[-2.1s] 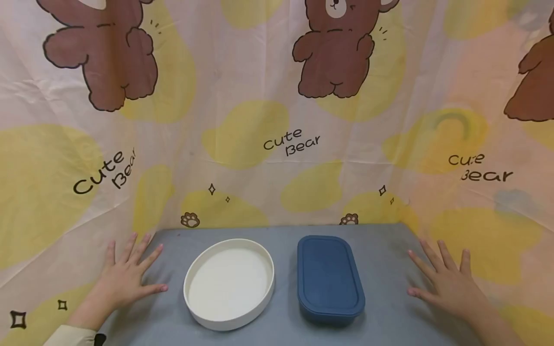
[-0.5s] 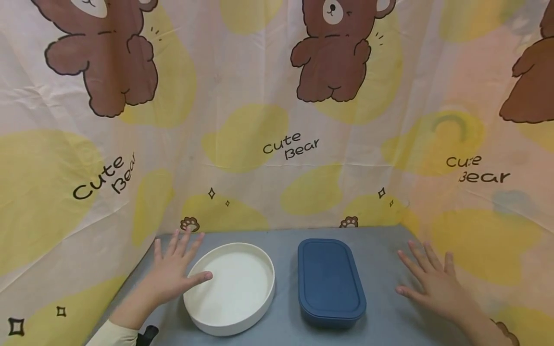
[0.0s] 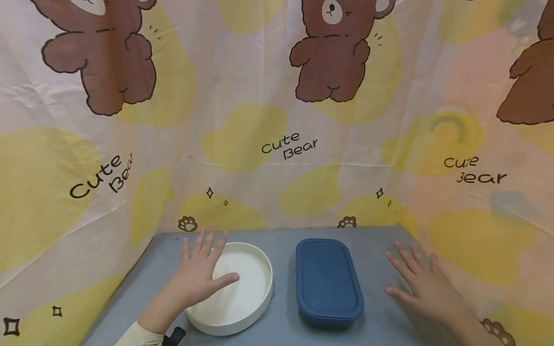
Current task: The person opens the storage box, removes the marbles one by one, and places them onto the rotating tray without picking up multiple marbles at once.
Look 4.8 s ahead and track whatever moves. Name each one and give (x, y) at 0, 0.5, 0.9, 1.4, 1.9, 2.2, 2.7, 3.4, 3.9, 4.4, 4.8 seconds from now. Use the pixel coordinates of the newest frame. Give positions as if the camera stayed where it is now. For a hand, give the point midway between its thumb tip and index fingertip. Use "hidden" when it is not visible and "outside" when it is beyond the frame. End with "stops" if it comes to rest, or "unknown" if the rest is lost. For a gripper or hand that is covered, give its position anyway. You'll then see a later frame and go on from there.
left hand: (228, 253) (265, 270) (291, 282) (304, 286) (303, 293) (300, 296) (302, 295) (304, 295) (309, 296) stops
right hand: (384, 271) (372, 273) (362, 276) (353, 282) (336, 295) (327, 303) (320, 308) (320, 311) (321, 314) (321, 314) (322, 306)

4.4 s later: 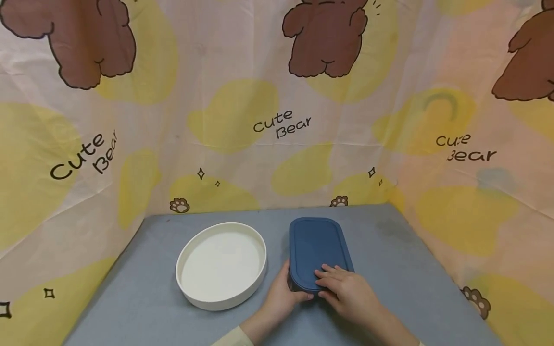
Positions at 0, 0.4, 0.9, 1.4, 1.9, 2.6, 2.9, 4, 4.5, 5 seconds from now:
blue box lid: (320, 255) (321, 252) (323, 247) (326, 234) (335, 216) (367, 219) (375, 223) (387, 243) (390, 257) (391, 261)
right hand: (314, 290) (315, 283) (320, 272) (328, 252) (349, 230) (395, 218) (410, 223) (423, 253) (428, 281) (426, 289)

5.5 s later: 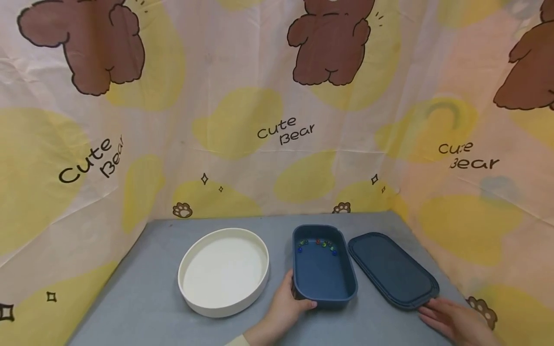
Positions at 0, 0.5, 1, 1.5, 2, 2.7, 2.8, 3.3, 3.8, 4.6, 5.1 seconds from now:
left hand: (305, 284) (304, 284) (300, 280) (294, 269) (279, 263) (242, 263) (236, 264) (202, 268) (175, 275) (180, 284) (184, 283)
right hand: (430, 305) (428, 299) (394, 268) (369, 250) (346, 238) (321, 230) (319, 230) (309, 232) (300, 237) (298, 247) (298, 251)

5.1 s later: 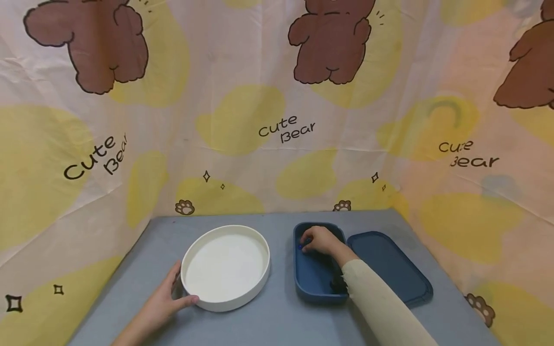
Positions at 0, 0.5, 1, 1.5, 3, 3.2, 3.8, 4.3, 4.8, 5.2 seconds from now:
blue marble: (301, 247) (300, 249) (298, 240) (288, 224) (228, 238) (225, 240) (224, 269) stops
right hand: (298, 248) (296, 251) (295, 241) (285, 225) (226, 241) (225, 243) (234, 235) (270, 224) (294, 231) (298, 240)

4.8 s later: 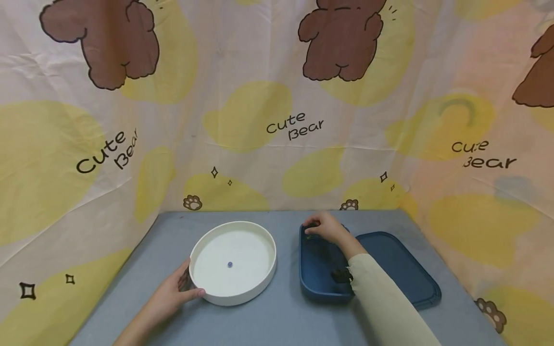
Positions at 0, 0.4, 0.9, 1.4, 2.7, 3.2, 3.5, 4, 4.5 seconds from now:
amber marble: hidden hidden hidden hidden (286, 226) (262, 227) (252, 230) (242, 234) (225, 289)
right hand: (300, 229) (304, 238) (303, 242) (303, 244) (283, 228) (259, 228) (249, 232) (238, 235) (253, 226)

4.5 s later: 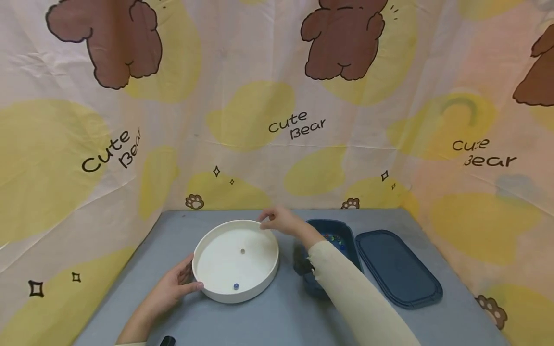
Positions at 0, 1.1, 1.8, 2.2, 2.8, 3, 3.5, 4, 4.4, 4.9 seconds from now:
pale yellow marble: hidden hidden (312, 238) (311, 235) (306, 228) (303, 226) (289, 221) (265, 221) (249, 224) (240, 234)
right hand: (256, 225) (306, 233) (308, 239) (307, 236) (301, 229) (298, 227) (284, 222) (262, 223) (246, 227) (235, 232)

